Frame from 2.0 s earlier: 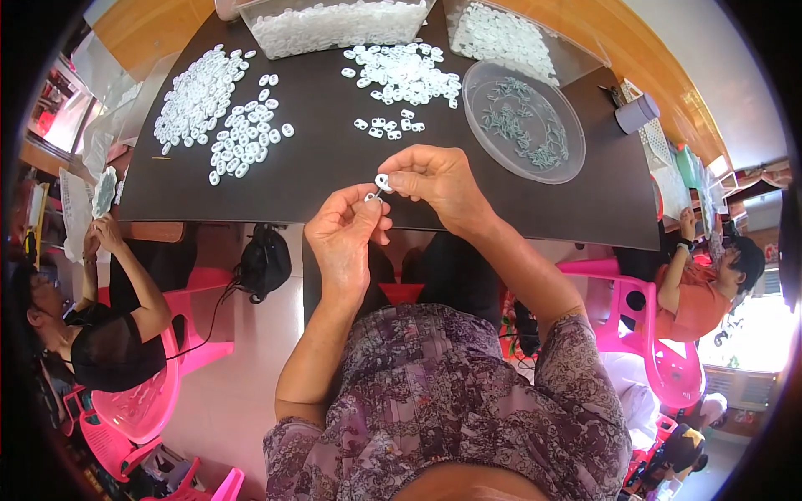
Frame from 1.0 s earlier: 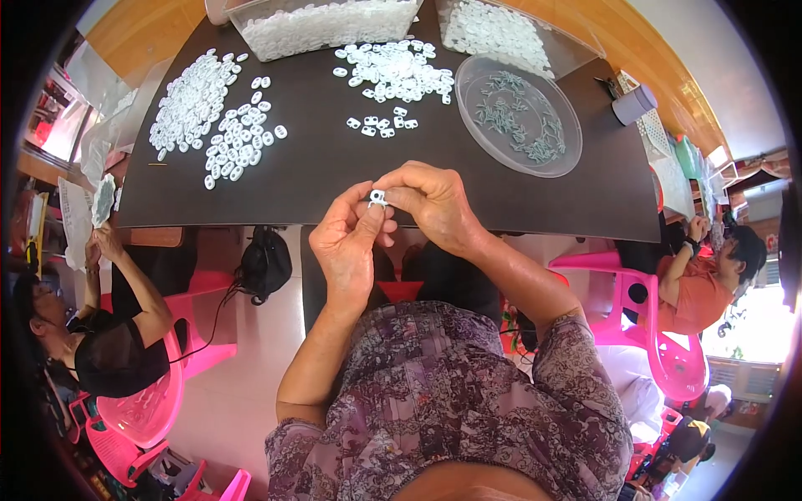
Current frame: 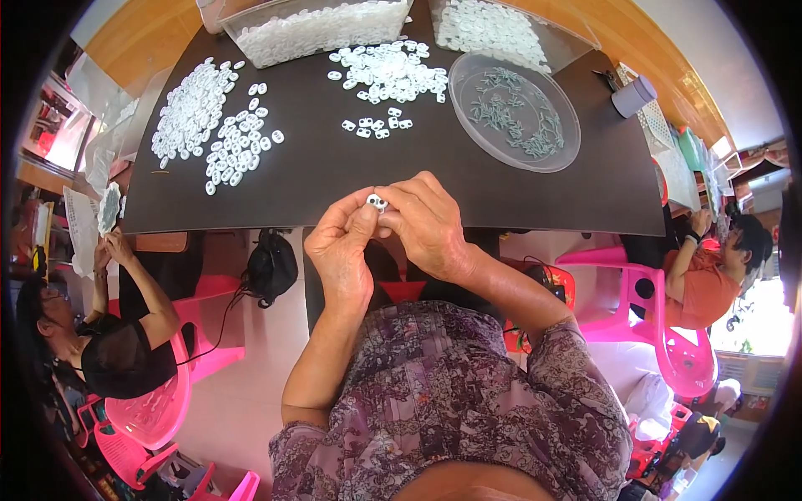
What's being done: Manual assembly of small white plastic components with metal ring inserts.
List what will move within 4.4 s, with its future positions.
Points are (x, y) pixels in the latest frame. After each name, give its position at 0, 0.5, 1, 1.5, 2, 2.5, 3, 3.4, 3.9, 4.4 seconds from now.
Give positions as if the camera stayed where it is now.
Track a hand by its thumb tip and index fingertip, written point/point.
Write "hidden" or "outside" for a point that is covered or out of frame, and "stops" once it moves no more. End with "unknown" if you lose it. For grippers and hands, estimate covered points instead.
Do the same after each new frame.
white oval plastic shell: (377, 202) (379, 204) (381, 210) (389, 213) (422, 207) (442, 194) (410, 230) (387, 233) (412, 203) (444, 147)
white plastic insert with spring: (377, 208) (378, 212) (382, 216) (390, 221) (424, 216) (445, 201) (410, 234) (387, 234) (412, 203) (444, 147)
left hand: (369, 205)/(368, 190) (376, 213)/(370, 190) (369, 214)/(370, 199) (375, 217)/(375, 197) (405, 214)/(406, 196) (429, 202)/(427, 184) (402, 240)/(399, 216) (374, 238)/(378, 220) (339, 129)/(346, 115) (344, 129)/(339, 124)
right hand: (388, 213)/(383, 191) (387, 221)/(387, 201) (385, 220)/(387, 197) (387, 227)/(398, 198) (419, 221)/(437, 192) (439, 204)/(456, 179) (408, 236)/(416, 215) (386, 236)/(393, 221) (421, 205)/(422, 196) (456, 147)/(456, 138)

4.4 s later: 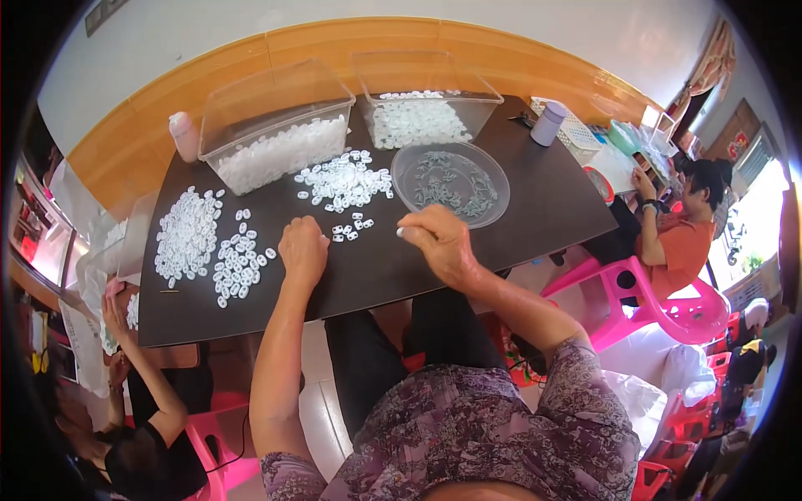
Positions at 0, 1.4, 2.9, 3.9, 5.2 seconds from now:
white two-hole plastic insert: hidden (345, 264) (346, 264) (368, 247) hidden
left hand: (320, 237)/(316, 234) (344, 262)/(343, 260) (345, 264)/(343, 263) (365, 246)/(365, 245) (363, 203)/(361, 209)
right hand: (409, 229)/(408, 223) (422, 203)/(423, 201) (437, 209)/(431, 208) (442, 200)/(442, 196) (376, 214)/(378, 205)

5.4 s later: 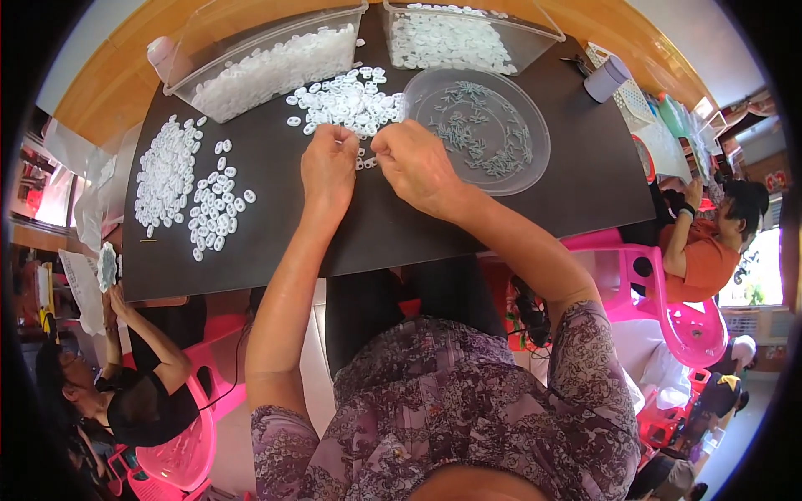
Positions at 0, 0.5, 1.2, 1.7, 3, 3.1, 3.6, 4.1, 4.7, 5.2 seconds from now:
white two-hole plastic insert: hidden hidden (355, 201) (378, 216) (369, 225) (370, 230) (358, 228) (361, 220) (357, 224) (354, 223)
small metal spring: hidden hidden (371, 198) (386, 218) (376, 225) hidden hidden hidden (366, 224) (363, 222)
left hand: (352, 137)/(348, 142) (357, 135)/(355, 133) (355, 199)/(356, 196) (379, 215)/(381, 214) (369, 228)/(372, 223) (369, 231)/(373, 228) (360, 230)/(363, 224) (356, 222)/(359, 217) stops
right hand: (381, 155)/(381, 146) (388, 153)/(382, 150) (383, 199)/(380, 192) (393, 216)/(394, 204) (385, 222)/(384, 218) (386, 224)/(385, 223) (378, 222)/(378, 219) (414, 146)/(412, 139) (383, 140)/(380, 129) (381, 136)/(379, 127)

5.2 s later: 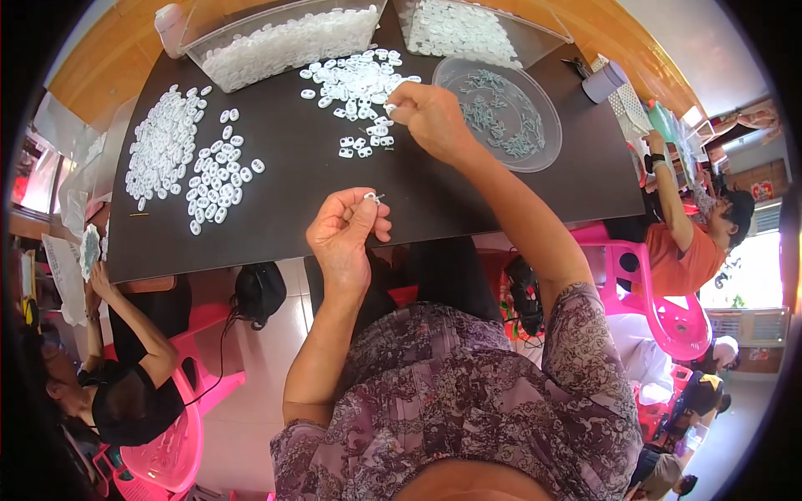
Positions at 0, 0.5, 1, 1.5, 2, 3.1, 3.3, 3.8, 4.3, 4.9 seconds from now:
white two-hole plastic insert: (371, 197) (376, 196) (387, 199) (390, 203) (387, 204) (396, 212) (398, 211) (406, 216) (402, 219) (398, 225)
white oval plastic shell: (391, 109) (398, 168) (401, 187) (401, 196) (395, 199) (400, 206) (400, 206) (407, 209) (403, 212) (397, 220)
left hand: (368, 198)/(372, 193) (376, 197)/(377, 188) (387, 201)/(386, 191) (392, 203)/(391, 196) (391, 205)/(390, 191) (400, 212)/(399, 193) (394, 208)/(395, 192) (398, 215)/(397, 196) (398, 219)/(394, 198) (386, 224)/(386, 211)
right hand: (396, 115)/(395, 107) (406, 167)/(395, 159) (410, 187)/(399, 179) (409, 196)/(402, 192) (406, 199)/(398, 192) (413, 209)/(406, 199) (411, 221)/(404, 201) (412, 220)/(412, 199) (406, 228)/(410, 208) (399, 233)/(404, 215)

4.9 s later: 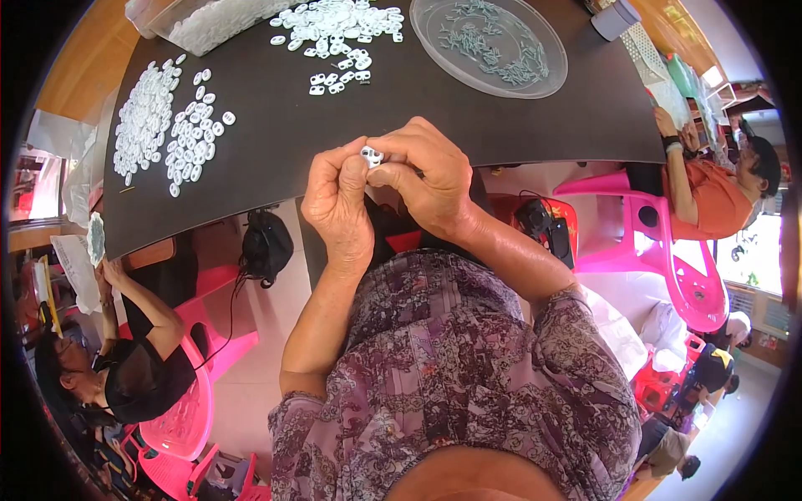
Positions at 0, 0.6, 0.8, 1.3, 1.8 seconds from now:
white two-hole plastic insert: (372, 162) (365, 163) (363, 161) (362, 168) (382, 143)
white oval plastic shell: (371, 155) (362, 155) (362, 155) (362, 166) (382, 143)
left hand: (356, 160)/(359, 147) (347, 162)/(347, 147) (345, 163)/(347, 146) (349, 175)/(347, 158) (354, 152)/(355, 137)
right hand: (375, 171)/(377, 149) (371, 170)/(365, 142) (366, 168)/(364, 141) (362, 169)/(365, 155) (389, 143)/(385, 133)

